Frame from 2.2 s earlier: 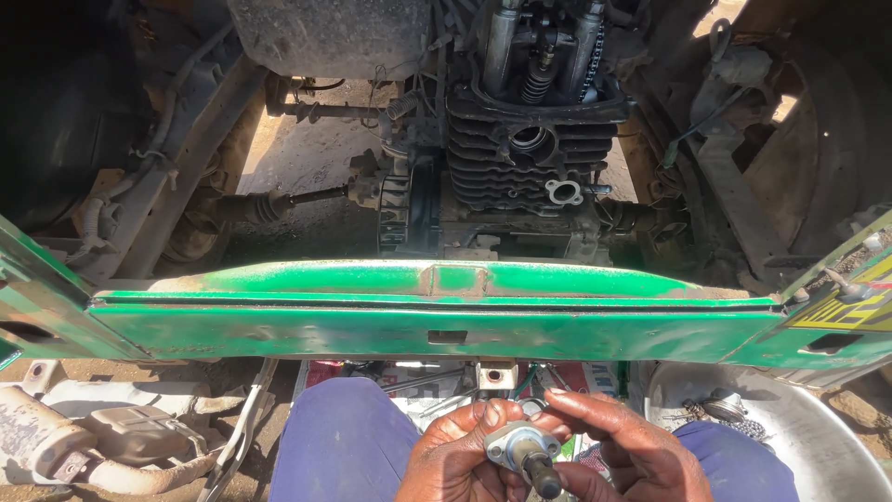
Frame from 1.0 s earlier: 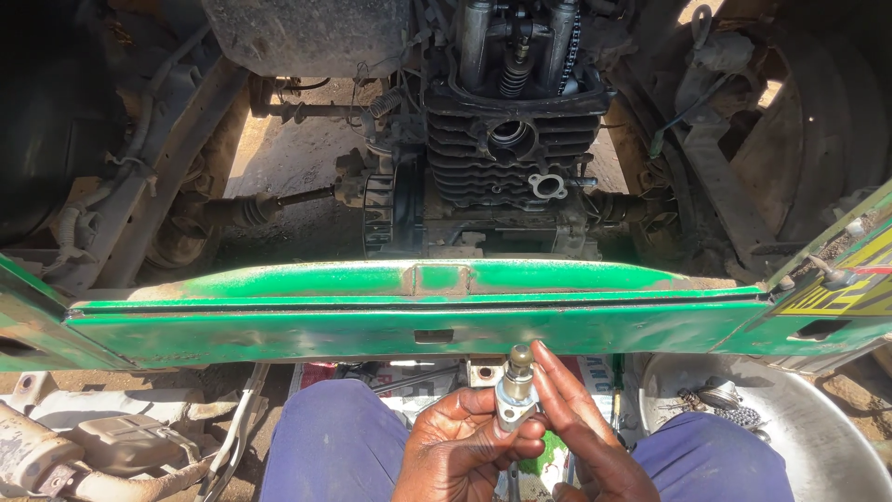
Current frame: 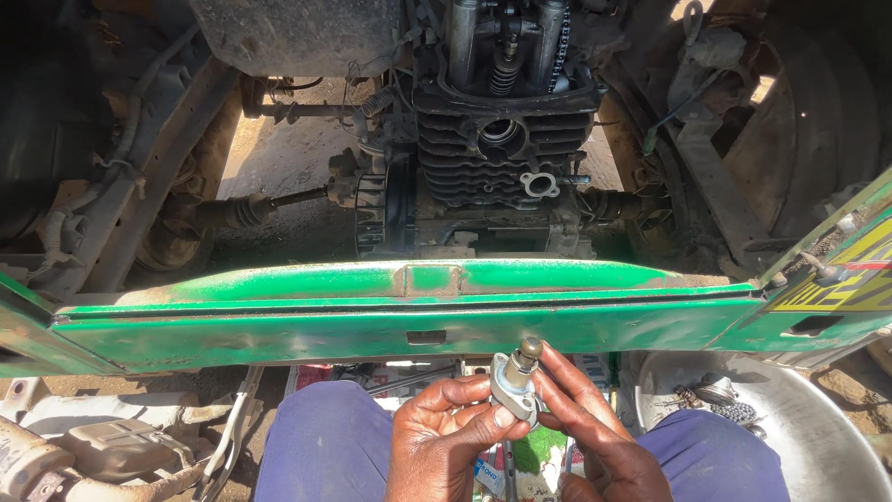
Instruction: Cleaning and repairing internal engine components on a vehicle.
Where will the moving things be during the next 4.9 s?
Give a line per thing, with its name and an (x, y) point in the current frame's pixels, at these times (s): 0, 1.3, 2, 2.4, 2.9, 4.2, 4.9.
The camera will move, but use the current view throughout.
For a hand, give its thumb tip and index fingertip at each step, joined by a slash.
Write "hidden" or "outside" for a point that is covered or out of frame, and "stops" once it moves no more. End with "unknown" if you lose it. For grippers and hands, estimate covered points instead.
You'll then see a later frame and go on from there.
metal cam chain tensioner: (517, 381) (509, 376) (537, 386) (527, 387) (526, 390) (536, 372) (550, 402)
left hand: (504, 417)/(491, 392) (505, 417)/(494, 388) (506, 420)/(506, 403) (510, 417)/(506, 380) (510, 421)/(496, 366) (519, 409)/(499, 358) (537, 447)/(535, 422)
right hand: (560, 473)/(539, 385) (579, 446)/(535, 393) (565, 482)/(558, 393) (568, 469)/(550, 375) (587, 491)/(552, 377) (535, 444)/(552, 389) (616, 453)/(559, 377)

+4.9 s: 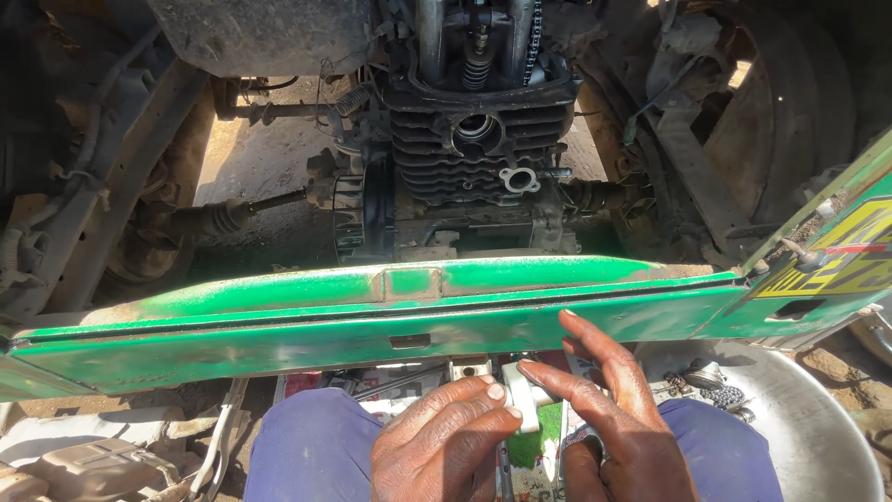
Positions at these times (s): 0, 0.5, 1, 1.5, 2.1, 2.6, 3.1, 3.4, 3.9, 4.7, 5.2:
metal cam chain tensioner: (521, 396) (511, 383) (507, 378) (516, 359) (507, 365) (508, 367) (483, 355) (492, 358) (501, 351) (516, 367) (544, 373)
left hand: (511, 442)/(506, 417) (495, 415)/(470, 369) (500, 412)/(461, 359) (500, 399)/(490, 372) (496, 397)/(471, 362) (502, 403)/(462, 346) (475, 389)/(445, 353) (484, 395)/(451, 358) (472, 379)/(477, 363) (501, 398)/(476, 337) (543, 419)/(517, 350)
right hand: (591, 443)/(530, 370) (536, 462)/(499, 397) (586, 412)/(554, 370) (510, 410)/(504, 372) (533, 447)/(513, 373) (553, 474)/(549, 352) (545, 429)/(523, 372) (533, 460)/(514, 372) (539, 410)/(502, 374) (548, 419)/(608, 335) (578, 400)/(605, 348)

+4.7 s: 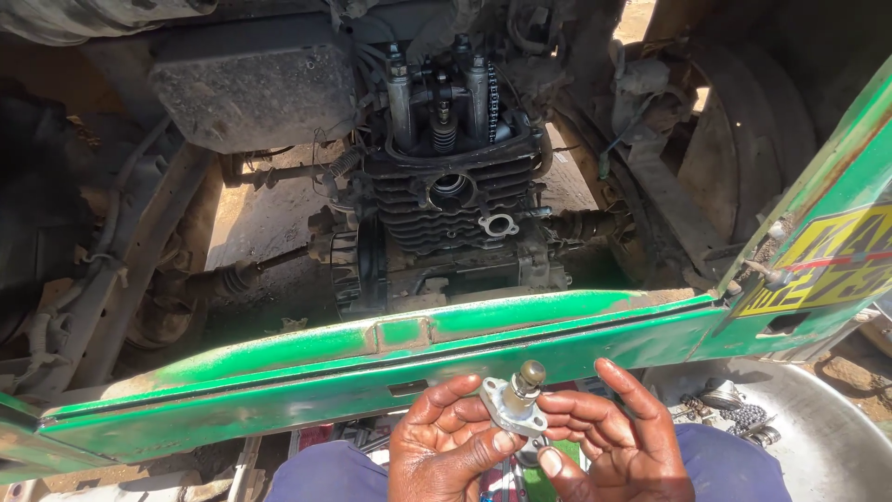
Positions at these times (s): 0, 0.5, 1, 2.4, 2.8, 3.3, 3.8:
metal cam chain tensioner: (516, 403) (543, 408) (539, 413) (522, 251) (533, 261) (516, 226) (496, 227)
left hand: (501, 437)/(475, 376) (542, 456)/(512, 388) (556, 460)/(514, 394) (524, 287)/(524, 244) (525, 293)/(515, 238) (472, 270)/(462, 242) (466, 269)/(462, 245)
right hand: (551, 455)/(604, 365) (580, 433)/(605, 378) (582, 420)/(596, 376) (522, 270)/(565, 201) (522, 261)/(558, 204) (522, 236)/(556, 205) (497, 251)/(518, 229)

